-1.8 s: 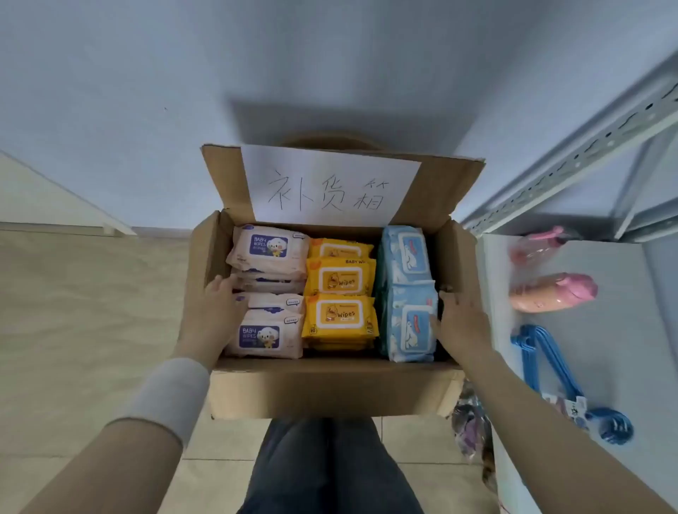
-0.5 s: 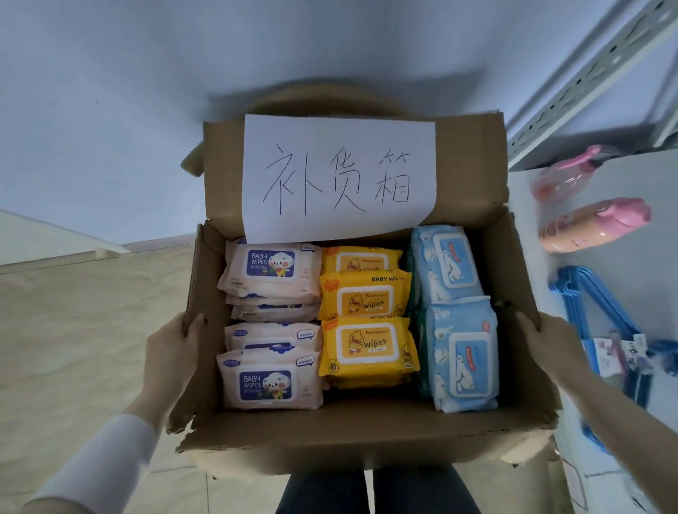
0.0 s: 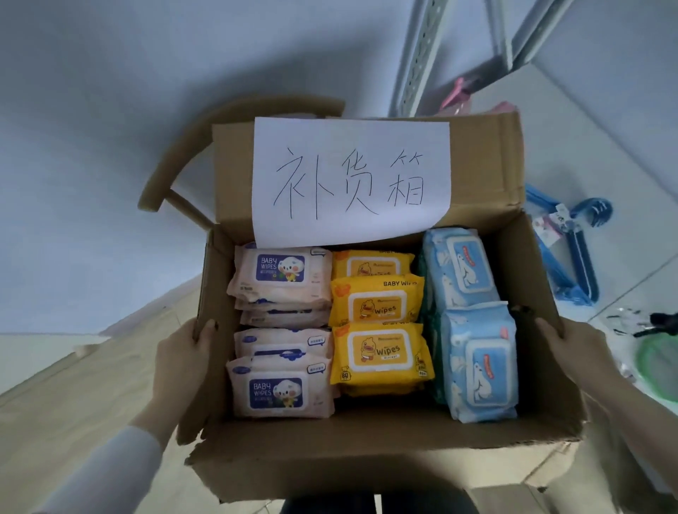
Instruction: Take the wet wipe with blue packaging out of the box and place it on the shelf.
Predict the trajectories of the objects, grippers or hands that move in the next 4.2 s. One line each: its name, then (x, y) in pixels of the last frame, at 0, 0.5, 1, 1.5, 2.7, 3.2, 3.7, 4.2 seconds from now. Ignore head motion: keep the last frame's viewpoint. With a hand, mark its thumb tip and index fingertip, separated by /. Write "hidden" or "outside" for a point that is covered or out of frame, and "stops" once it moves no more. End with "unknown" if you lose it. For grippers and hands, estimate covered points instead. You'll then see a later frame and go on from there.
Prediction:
cardboard box with paper sign: (371, 318) (439, 413) outside outside outside outside outside outside
blue wet wipes pack: (461, 267) (587, 434) outside outside outside outside outside outside
blue wet wipes pack: (480, 362) outside outside outside outside outside outside outside
yellow wet wipes pack: (380, 353) (438, 453) outside outside outside outside outside outside
yellow wet wipes pack: (376, 302) (463, 401) outside outside outside outside outside outside
yellow wet wipes pack: (372, 265) (489, 375) outside outside outside outside outside outside
left hand: (208, 319)/(207, 326) (295, 320)/(285, 332) (489, 393)/(464, 388) outside outside outside outside outside
right hand: (529, 310)/(543, 333) outside outside outside outside outside outside outside

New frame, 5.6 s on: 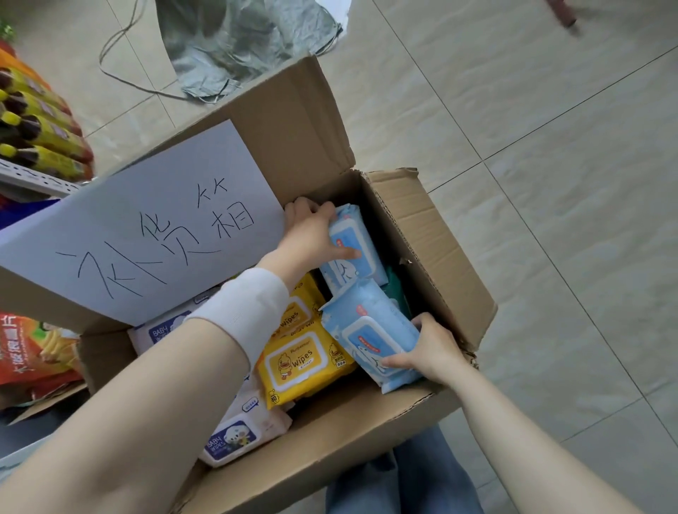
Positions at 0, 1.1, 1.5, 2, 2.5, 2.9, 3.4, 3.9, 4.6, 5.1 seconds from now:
blue wet wipes pack: (350, 249) (238, 228) hidden hidden hidden hidden hidden hidden hidden hidden
blue wet wipes pack: (373, 336) (404, 369) hidden hidden hidden hidden hidden hidden hidden hidden
left hand: (359, 252)/(332, 223) (227, 236)/(171, 207) unknown
right hand: (379, 363)/(407, 326) (428, 416)/(438, 343) unknown

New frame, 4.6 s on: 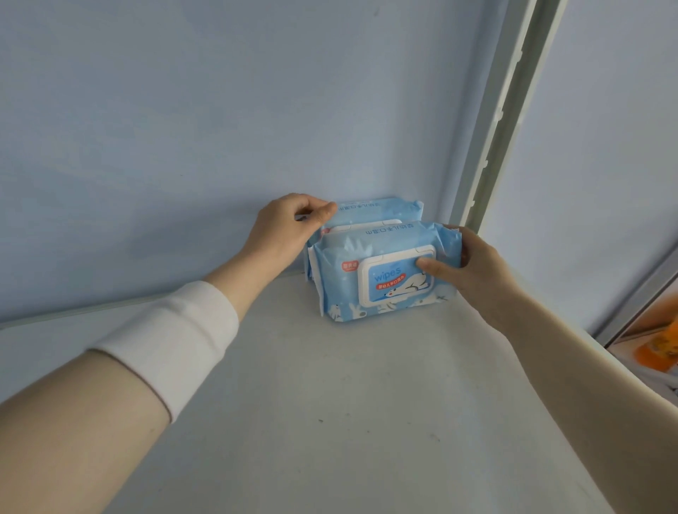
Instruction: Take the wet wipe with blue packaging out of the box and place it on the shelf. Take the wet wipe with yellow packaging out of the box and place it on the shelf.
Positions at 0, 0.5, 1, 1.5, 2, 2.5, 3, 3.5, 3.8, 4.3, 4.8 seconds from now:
left hand: (331, 207)/(328, 210) (329, 221)/(329, 210) (335, 294)/(323, 252) unknown
right hand: (417, 260)/(428, 232) (415, 262)/(433, 229) (484, 350)/(494, 263) unknown

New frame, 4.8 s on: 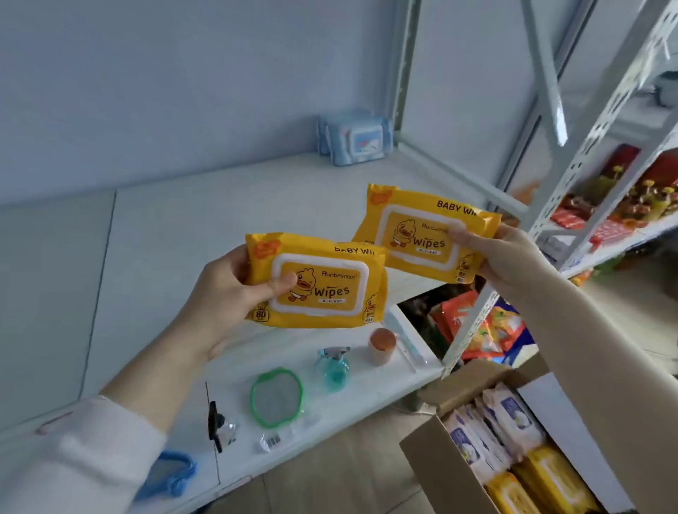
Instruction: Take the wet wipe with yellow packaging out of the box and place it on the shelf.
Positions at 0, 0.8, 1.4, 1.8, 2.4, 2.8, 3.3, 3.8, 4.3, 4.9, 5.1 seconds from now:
yellow wet wipes pack: (317, 282) (230, 160) (224, 159) (222, 158) (223, 155) stops
yellow wet wipes pack: (427, 234) (305, 148) (290, 149) (289, 145) (288, 144) (281, 135) stops
yellow wet wipes pack: (513, 496) (513, 496) (513, 496) (513, 496) (513, 496) (513, 496) (513, 496) (513, 496) (513, 496) outside outside
left hand: (295, 279)/(289, 257) (217, 159)/(207, 146) (213, 156)/(195, 145) (217, 166)/(191, 145) (216, 167)/(183, 138) (239, 165)/(226, 127) (432, 228)/(421, 196) (583, 439)/(562, 411) (537, 506)/(519, 479) (524, 512)/(508, 463) outside/(505, 464)
right hand: (449, 227)/(450, 226) (309, 138)/(312, 132) (295, 138)/(298, 122) (293, 135)/(299, 119) (297, 133)/(305, 114) (301, 156)/(301, 123) (472, 241)/(480, 211) (640, 485)/(648, 480) (587, 511)/outside (563, 475)/(576, 507) (569, 484)/(576, 502)

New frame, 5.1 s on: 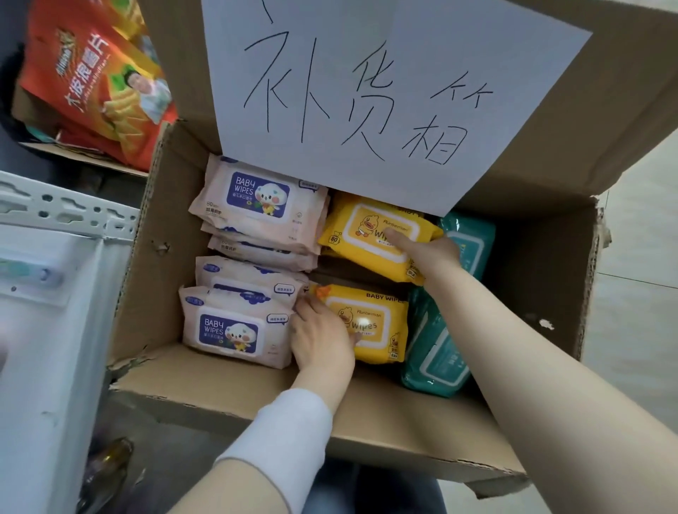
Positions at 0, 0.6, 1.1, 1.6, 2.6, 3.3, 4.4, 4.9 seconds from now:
yellow wet wipes pack: (379, 237) (441, 262) outside hidden hidden hidden hidden hidden
left hand: (358, 328)/(302, 285) (370, 337)/(336, 321) unknown
right hand: (384, 228)/(404, 237) (451, 256)/(461, 254) unknown

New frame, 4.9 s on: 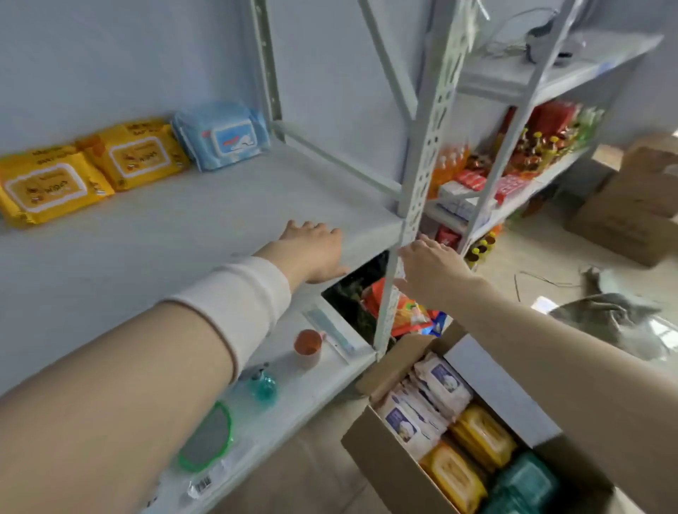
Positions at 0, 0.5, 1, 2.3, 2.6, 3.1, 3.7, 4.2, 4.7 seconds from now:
yellow wet wipes pack: (456, 475) (456, 475) (456, 475) (468, 479) (470, 476) outside (47, 295) (62, 204) (65, 196)
yellow wet wipes pack: (484, 433) (484, 433) (484, 433) (508, 461) (533, 480) (476, 423) (215, 210) (145, 157) (141, 160)
left hand: (349, 264)/(334, 233) (485, 438)/(470, 413) (470, 478)/(454, 447) (469, 480)/(462, 471) (466, 483)/(460, 464) outside/(349, 492) (5, 324)/(61, 289) (48, 221)/(47, 207) (54, 205)/(35, 206)
right hand: (390, 273)/(399, 248) (550, 480)/(560, 473) (502, 451)/(515, 460) (511, 452)/(519, 474) (542, 480)/(547, 494) (506, 422)/(488, 404) (233, 194)/(241, 192) (157, 146)/(161, 143) (163, 149)/(167, 132)

